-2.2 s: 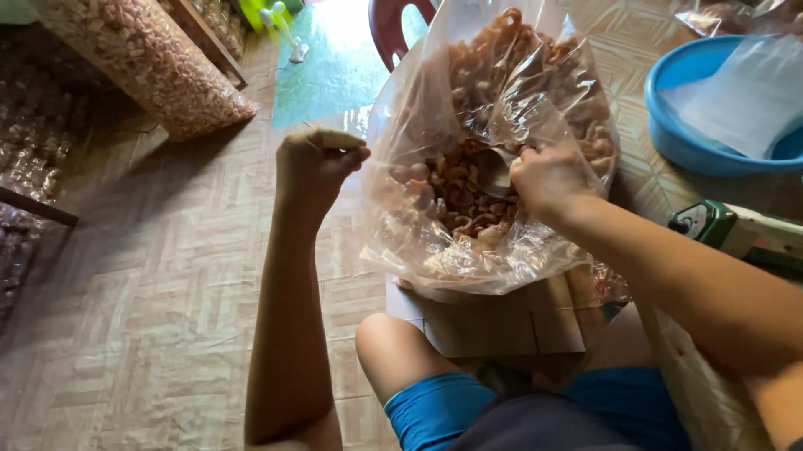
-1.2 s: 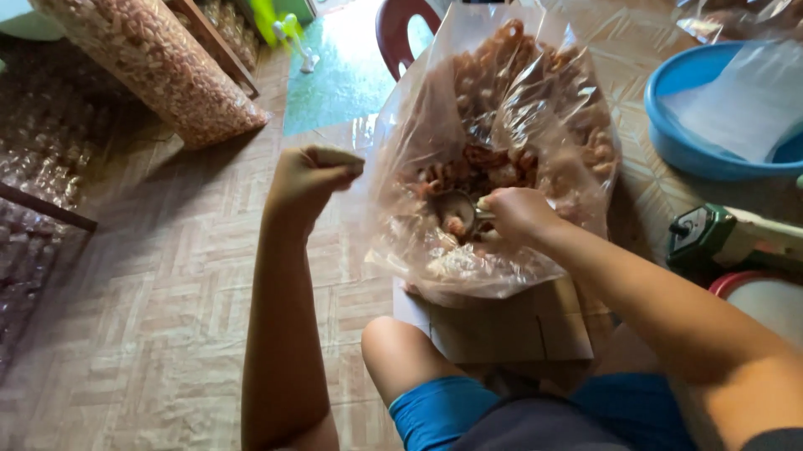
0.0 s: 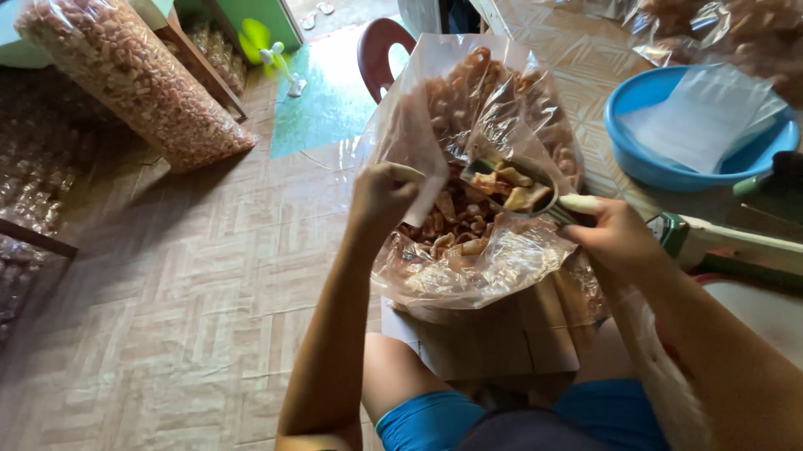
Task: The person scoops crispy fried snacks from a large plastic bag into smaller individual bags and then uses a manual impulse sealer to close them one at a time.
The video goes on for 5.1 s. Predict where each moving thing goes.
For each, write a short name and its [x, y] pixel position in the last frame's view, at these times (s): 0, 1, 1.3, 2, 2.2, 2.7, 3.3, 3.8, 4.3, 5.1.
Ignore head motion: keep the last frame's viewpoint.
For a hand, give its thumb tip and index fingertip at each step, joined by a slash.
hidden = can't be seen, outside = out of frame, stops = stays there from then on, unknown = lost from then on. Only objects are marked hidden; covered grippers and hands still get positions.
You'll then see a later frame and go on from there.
metal scoop: [523, 187] [493, 209] [477, 208] [455, 219] [445, 217] [435, 209] [527, 169] [488, 158] [464, 219] [464, 219]
small clear plastic snack bag: [423, 197] [456, 217] [454, 214] [401, 196] [394, 195] [381, 183] [443, 189] [444, 201] [433, 192] [683, 293]
left hand: [413, 195]/[423, 194] [446, 220]/[434, 170] [451, 205]/[433, 170] [376, 185]/[392, 178] [367, 192]/[381, 187] [354, 185]/[359, 150] [437, 180]/[440, 162] [430, 188]/[435, 192] [440, 179]/[439, 163] [632, 301]/[656, 277]
right hand: [554, 234]/[554, 205] [551, 223]/[551, 220] [515, 225]/[522, 212] [489, 222]/[488, 219] [481, 230]/[481, 224] [468, 237]/[462, 216] [611, 211]/[611, 197] [570, 156]/[566, 159] [484, 198]/[497, 180] [797, 269]/[779, 199]

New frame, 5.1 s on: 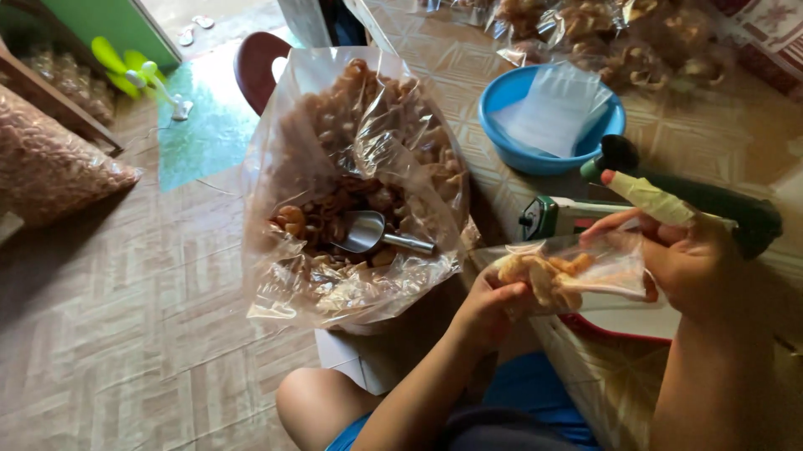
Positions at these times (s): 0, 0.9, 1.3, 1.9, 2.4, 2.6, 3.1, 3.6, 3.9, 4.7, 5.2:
small clear plastic snack bag: [561, 273] [562, 267] [556, 271] [553, 263] [553, 259] [570, 272] [621, 252] [658, 247] [668, 254] [683, 261] [625, 234]
left hand: [523, 289]/[540, 261] [520, 282]/[530, 260] [506, 277]/[519, 267] [536, 291]/[558, 241] [540, 274]/[558, 235] [499, 266]/[590, 252] [597, 283]/[612, 232] [665, 291]/[648, 206] [663, 261]/[651, 205] [689, 238]/[708, 190] [523, 197]/[500, 169]
right hand: [635, 237]/[614, 180] [665, 256]/[681, 224] [659, 277]/[667, 265] [615, 260]/[637, 233] [645, 292]/[623, 223] [633, 256]/[639, 244] [752, 238]/[772, 193] [689, 263]/[678, 252] [701, 245]/[692, 242] [694, 245]/[722, 213] [598, 178]/[605, 162]

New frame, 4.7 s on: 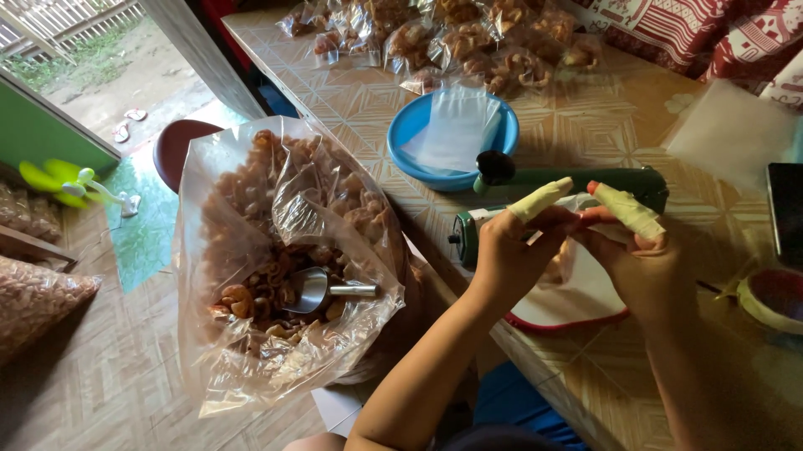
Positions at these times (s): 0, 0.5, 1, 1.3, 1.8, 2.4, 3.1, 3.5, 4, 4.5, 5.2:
small clear plastic snack bag: [560, 254] [494, 248] [521, 249] [558, 251] [555, 249] [556, 246] [552, 241] [556, 246] [561, 288] [497, 37] hidden
green impulse sealer: [565, 207] [565, 207] [565, 207] [565, 207] [557, 212] [557, 190] [533, 158] [556, 177] [421, 263] stops
left hand: [569, 228]/[566, 184] [432, 223]/[406, 202] [468, 211]/[451, 186] [491, 211]/[489, 197] [501, 192]/[492, 181] [518, 145]/[497, 163] [515, 139]/[497, 166] [526, 142]/[505, 162] [484, 116]/[482, 119] [466, 181]/[471, 176] [467, 122]/[451, 92]
right hand: [578, 232]/[591, 197] [477, 195]/[477, 180] [509, 184]/[494, 178] [555, 198]/[528, 195] [547, 187]/[525, 180] [568, 145]/[579, 143] [559, 231]/[530, 215] [569, 233]/[542, 218] [577, 315]/[527, 273] [517, 50]/outside [550, 286]/[550, 232]

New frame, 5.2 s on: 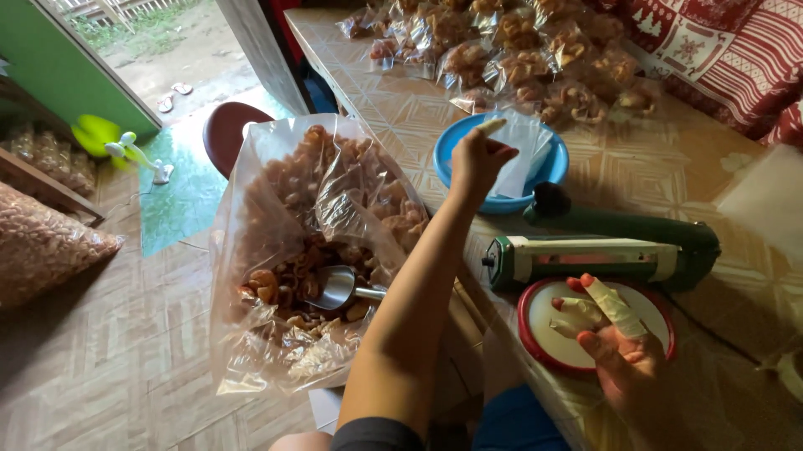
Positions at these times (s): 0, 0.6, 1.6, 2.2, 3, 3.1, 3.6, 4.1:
metal scoop: [338, 287] [338, 287] [326, 290] [312, 285] [307, 272] [294, 281] [312, 282] [314, 287]
small clear plastic snack bag: [514, 153] [405, 222] [195, 301] [162, 329] [172, 328] [172, 332] [185, 325] [175, 324]
left hand: [516, 154]/[505, 122] [415, 205]/[378, 154] [181, 332]/[179, 301] [165, 366]/[138, 320] [174, 372]/[149, 323] [175, 373]/[152, 324] [184, 371]/[164, 319] [180, 364]/[153, 315]
right hand: [586, 338]/[591, 281] [461, 253]/[472, 187] [368, 306]/[368, 297] [351, 279]/[351, 276] [348, 275]/[350, 274] [339, 285]/[341, 284] [353, 284]/[347, 284] [354, 288]/[335, 279]

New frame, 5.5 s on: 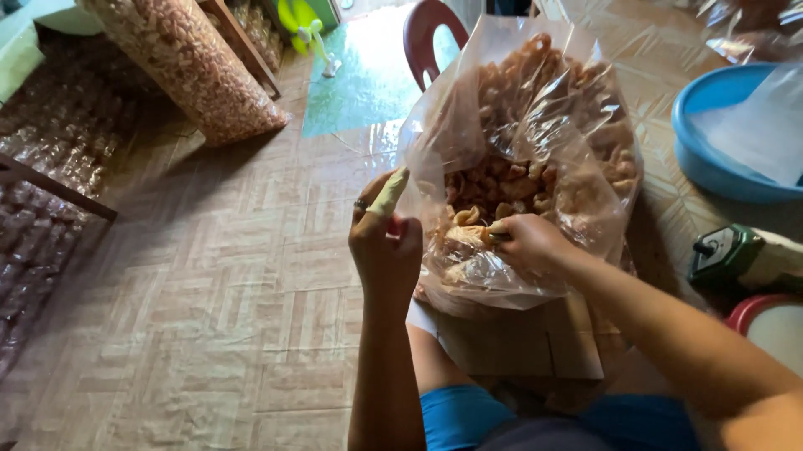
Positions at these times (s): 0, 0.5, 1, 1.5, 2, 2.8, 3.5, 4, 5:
metal scoop: [478, 236] [534, 187] [535, 180] [518, 184] [552, 182] [516, 224] stops
small clear plastic snack bag: [420, 190] [464, 203] [476, 205] [484, 202] [473, 197] [526, 207] [599, 210] [538, 224] [523, 226]
left hand: [405, 223]/[405, 169] [454, 199]/[453, 170] [478, 193]/[481, 169] [496, 208]/[490, 178] [455, 191]/[458, 162] [537, 174]/[524, 105] [564, 242]/[557, 182] [523, 243]/[511, 201] [516, 258]/[497, 195]
right hand: [497, 255]/[488, 242] [559, 211]/[559, 189] [572, 200]/[577, 183] [558, 188]/[555, 185] [609, 205]/[597, 208] [549, 161]/[566, 136] [702, 204]/[730, 133] [553, 240]/[563, 204] [535, 207]/[543, 194]

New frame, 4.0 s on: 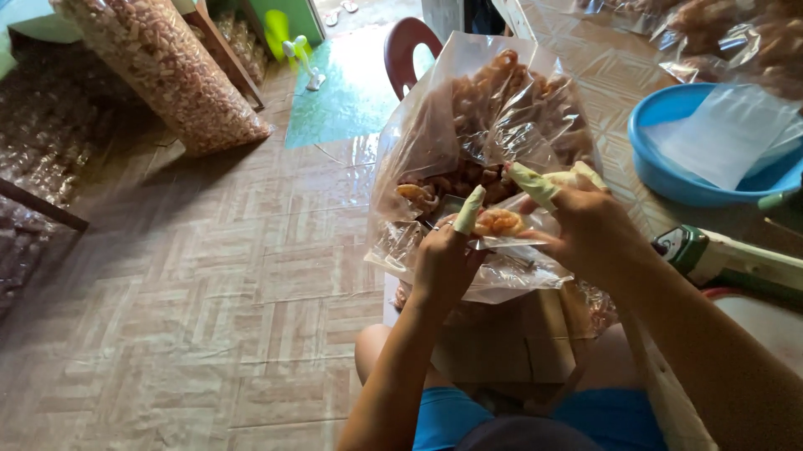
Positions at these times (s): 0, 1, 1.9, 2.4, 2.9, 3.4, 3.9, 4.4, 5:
small clear plastic snack bag: [502, 225] [489, 227] [496, 223] [439, 208] [711, 231] outside outside outside [698, 259]
left hand: [490, 244]/[477, 204] [484, 259]/[465, 199] [483, 254]/[466, 207] [436, 222]/[428, 199] [688, 268]/[676, 220] outside outside outside [635, 212]/[612, 183]
right hand: [515, 239]/[523, 205] [499, 209]/[505, 197] [523, 193]/[519, 176] [526, 184]/[531, 162] [731, 262]/[709, 256] outside outside outside [710, 194]/[687, 183]

